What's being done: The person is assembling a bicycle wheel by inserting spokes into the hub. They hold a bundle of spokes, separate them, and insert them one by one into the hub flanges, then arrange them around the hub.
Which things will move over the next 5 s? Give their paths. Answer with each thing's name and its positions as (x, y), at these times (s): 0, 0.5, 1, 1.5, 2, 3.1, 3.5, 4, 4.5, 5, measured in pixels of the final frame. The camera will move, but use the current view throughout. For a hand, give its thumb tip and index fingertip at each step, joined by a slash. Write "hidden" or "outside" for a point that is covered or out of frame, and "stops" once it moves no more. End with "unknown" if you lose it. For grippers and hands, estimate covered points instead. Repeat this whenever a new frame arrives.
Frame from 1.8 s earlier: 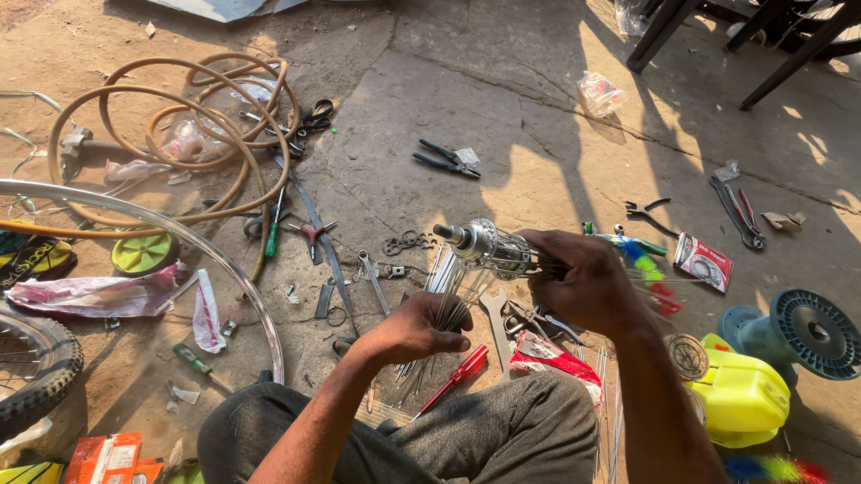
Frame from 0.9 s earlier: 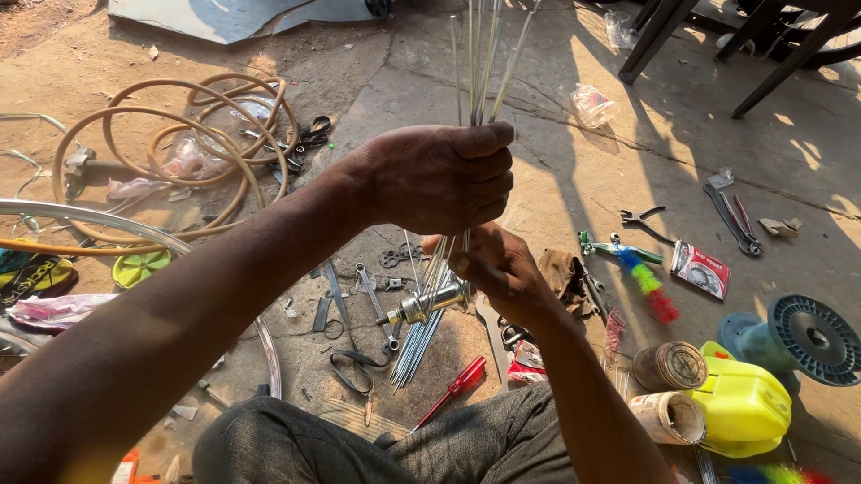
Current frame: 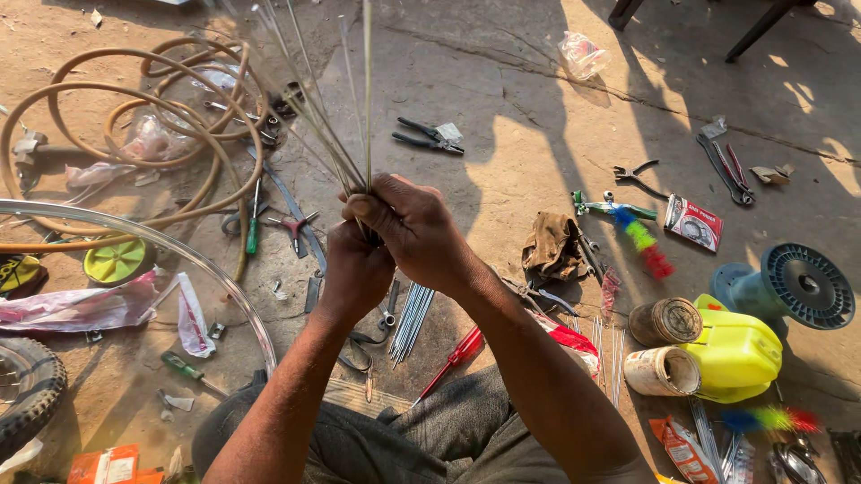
metal wheel hub with spokes: (391, 259) (379, 226) (352, 250) (340, 253) (342, 260) (314, 259) (369, 272) (396, 276) (374, 273) (364, 267)
bundle of loose steel spokes: hidden hidden hidden (441, 266) (459, 265) (487, 254) (556, 256) (556, 330) (535, 313) (499, 292)
left hand: (398, 233)/(402, 242) (351, 205)/(350, 207) (261, 195)/(292, 206) (284, 205)/(307, 215) (286, 208)/(309, 219) (271, 206)/(291, 219) (334, 196)/(348, 215) (340, 197)/(365, 220) (300, 190)/(340, 215) (290, 193)/(325, 212)
right hand: (355, 201)/(353, 199) (433, 243)/(427, 236) (426, 272)/(410, 265) (429, 276)/(449, 278) (455, 256)/(449, 257) (466, 267)/(464, 270) (509, 250)/(507, 241) (520, 315)/(510, 290) (516, 310)/(499, 285) (456, 282)/(449, 261)

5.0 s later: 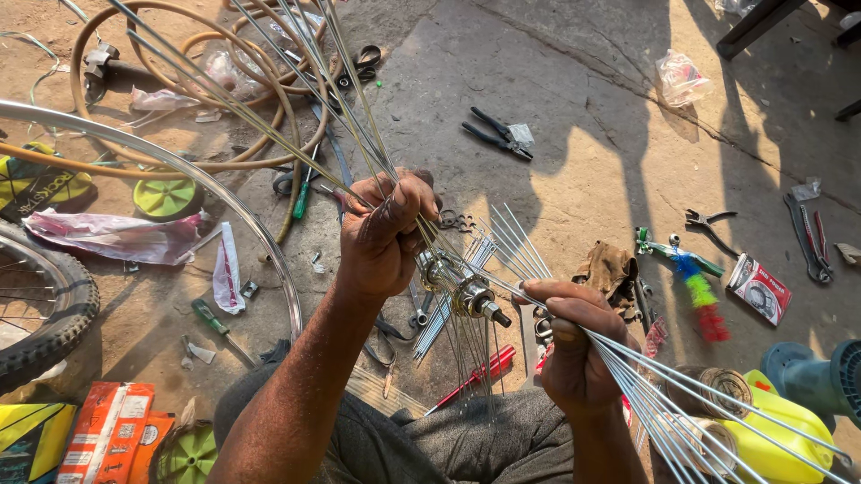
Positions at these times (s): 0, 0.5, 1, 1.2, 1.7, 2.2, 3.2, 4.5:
metal wheel hub with spokes: (457, 284) (452, 282) (448, 268) (430, 264) (407, 260) (422, 263) (422, 259) (442, 243)
bundle of loose steel spokes: (608, 350) (572, 329) (621, 295) (622, 272) (563, 220) (559, 215) (467, 235) (622, 254)
left hand: (400, 190)/(423, 213) (366, 174)/(400, 205) (338, 161)/(374, 188) (329, 149)/(359, 176) (333, 136)/(363, 163) (347, 139)/(377, 167) (348, 144)/(378, 169) (333, 148)/(367, 169)
right hand: (559, 326)/(552, 299) (523, 301)/(525, 286) (561, 279)/(544, 263) (569, 275)/(549, 255) (514, 231)/(494, 221) (502, 222)/(484, 218) (486, 259)/(487, 254) (592, 253)/(574, 242)

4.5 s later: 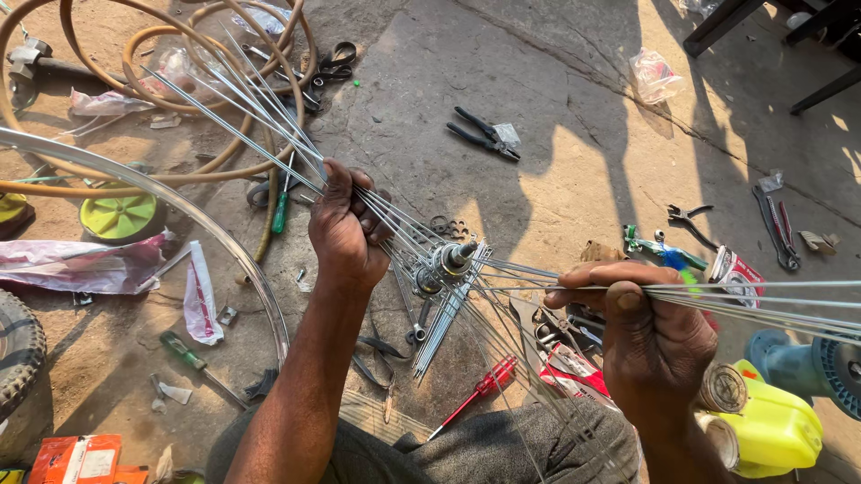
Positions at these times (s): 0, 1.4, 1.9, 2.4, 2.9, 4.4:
metal wheel hub with spokes: (444, 266) (452, 260) (452, 260) (452, 256) (455, 243) (458, 246)
bundle of loose steel spokes: (666, 292) (641, 218) (569, 233) (713, 272) (681, 328) (621, 280)
left hand: (321, 165)/(358, 187) (321, 172)/(364, 190) (317, 175)/(361, 193) (313, 178)/(359, 194) (309, 186)/(357, 199) (323, 189)/(368, 202)
right hand: (634, 292)/(607, 276) (576, 230)/(559, 230) (519, 261)/(514, 259) (755, 268)/(714, 257) (680, 328)/(637, 309) (547, 268)/(538, 265)

